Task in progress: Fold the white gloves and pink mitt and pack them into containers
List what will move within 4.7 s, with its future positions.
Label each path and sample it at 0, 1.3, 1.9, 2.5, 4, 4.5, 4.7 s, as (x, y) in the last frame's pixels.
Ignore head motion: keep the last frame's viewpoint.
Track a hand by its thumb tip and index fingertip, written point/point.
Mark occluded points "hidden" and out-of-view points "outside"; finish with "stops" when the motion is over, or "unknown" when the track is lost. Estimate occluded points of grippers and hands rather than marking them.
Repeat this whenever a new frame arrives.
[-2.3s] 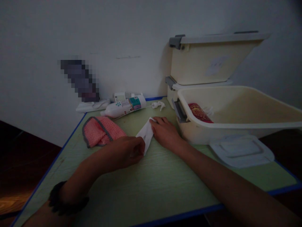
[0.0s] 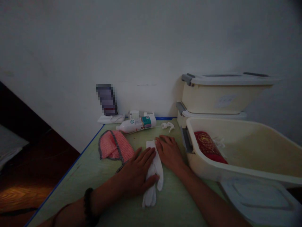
left hand: (158, 178)/(157, 154) (122, 113)/(114, 106) (121, 115)/(116, 112) (139, 143)/(142, 138) (145, 145)/(145, 143) (146, 147)/(145, 143) (150, 156)/(150, 156)
right hand: (157, 142)/(155, 139) (155, 146)/(154, 140) (155, 146)/(154, 140) (154, 147)/(153, 145) (151, 147)/(153, 142) (151, 145)/(153, 144) (155, 140)/(158, 142)

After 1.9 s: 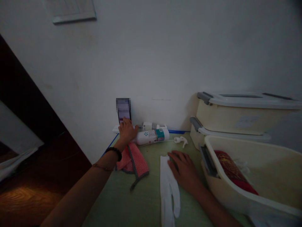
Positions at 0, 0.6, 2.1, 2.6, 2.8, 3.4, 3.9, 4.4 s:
white fabric gloves: (168, 186) (168, 186) (169, 192) (168, 190) (170, 182) (163, 172) (166, 170) (164, 166)
left hand: (136, 126)/(131, 122) (156, 157)/(158, 152) (162, 161)/(161, 157) (162, 162)/(162, 158) (167, 173)/(167, 172) (165, 164)/(163, 161) (165, 169)/(167, 170) (162, 163)/(163, 162)
right hand: (170, 162)/(168, 154) (169, 163)/(167, 159) (167, 163)/(169, 157) (169, 161)/(170, 160) (173, 156)/(175, 158) (167, 164)/(166, 158) (170, 160)/(168, 156) (168, 166)/(166, 164)

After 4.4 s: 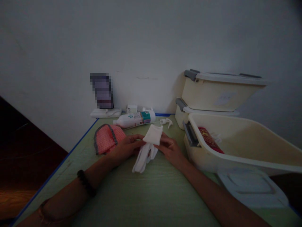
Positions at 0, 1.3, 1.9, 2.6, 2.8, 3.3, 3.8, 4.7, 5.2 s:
left hand: (147, 143)/(148, 142) (145, 138)/(139, 137) (148, 140)/(146, 141) (146, 138)/(143, 141) stops
right hand: (153, 144)/(151, 142) (154, 143)/(156, 140) (155, 141)/(157, 138) (154, 140)/(156, 138) (155, 139)/(156, 138) (153, 142)/(155, 139) (152, 143)/(154, 140) (154, 141)/(156, 139) (158, 138)/(157, 138)

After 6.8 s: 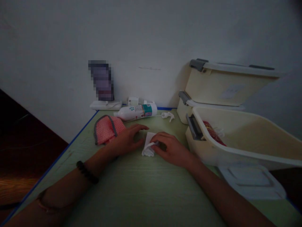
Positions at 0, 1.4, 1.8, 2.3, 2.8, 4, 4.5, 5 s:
white fabric gloves: (150, 144) (152, 147) (150, 146) (152, 143) (151, 144) (148, 141) (150, 136) (150, 133)
left hand: (145, 140)/(148, 130) (146, 142)/(148, 139) (144, 140)/(146, 140) (142, 139)/(146, 139) (142, 141)/(146, 142) (146, 131)/(143, 129) (148, 134)/(146, 124) (149, 142)/(148, 127)
right hand: (153, 147)/(150, 146) (157, 141)/(150, 139) (155, 155)/(151, 153) (162, 147)/(157, 149) (160, 155)/(156, 156) (152, 140)/(152, 133) (157, 133)/(161, 127) (150, 142)/(154, 128)

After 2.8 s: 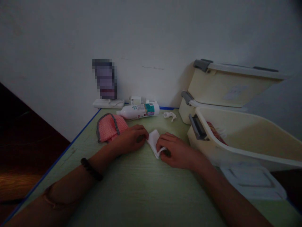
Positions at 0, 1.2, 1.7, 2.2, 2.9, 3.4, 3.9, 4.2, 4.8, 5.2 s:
white fabric gloves: (154, 143) (151, 140) (153, 135) (153, 132) (154, 132) (156, 133) (156, 134) (157, 132) (155, 131) (156, 130)
left hand: (144, 140)/(148, 141) (149, 130)/(146, 128) (151, 133)/(149, 123) (152, 141)/(151, 127) (152, 139)/(152, 127) (152, 135)/(154, 125) (153, 136)/(152, 125) (153, 136)/(153, 126) (152, 137)/(153, 125) (150, 134)/(153, 127)
right hand: (162, 154)/(158, 155) (155, 139)/(154, 132) (160, 132)/(164, 127) (153, 141)/(157, 127) (154, 140)/(156, 128) (158, 137)/(160, 126) (156, 137)/(157, 127) (156, 136)/(158, 126) (156, 138)/(157, 127) (156, 137)/(156, 129)

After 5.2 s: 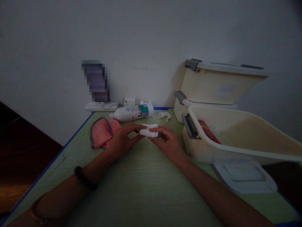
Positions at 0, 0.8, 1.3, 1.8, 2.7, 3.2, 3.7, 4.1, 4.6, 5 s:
white fabric gloves: (149, 131) (148, 136) (147, 139) (146, 139) (147, 141) (148, 138) (145, 135) (145, 136) (174, 126) (239, 116)
left hand: (144, 136)/(146, 128) (148, 139)/(145, 134) (146, 142)/(145, 135) (146, 136)/(146, 134) (148, 142)/(144, 134) (146, 139)/(145, 133) (147, 136)/(144, 129) (145, 136)/(143, 131) (174, 132)/(168, 124) (242, 122)/(240, 117)
right hand: (150, 139)/(149, 131) (149, 139)/(151, 135) (148, 141)/(148, 138) (147, 141)/(147, 137) (148, 141)/(146, 138) (150, 138)/(149, 136) (149, 137)/(151, 136) (147, 139)/(149, 137) (181, 132)/(177, 120) (249, 121)/(249, 117)

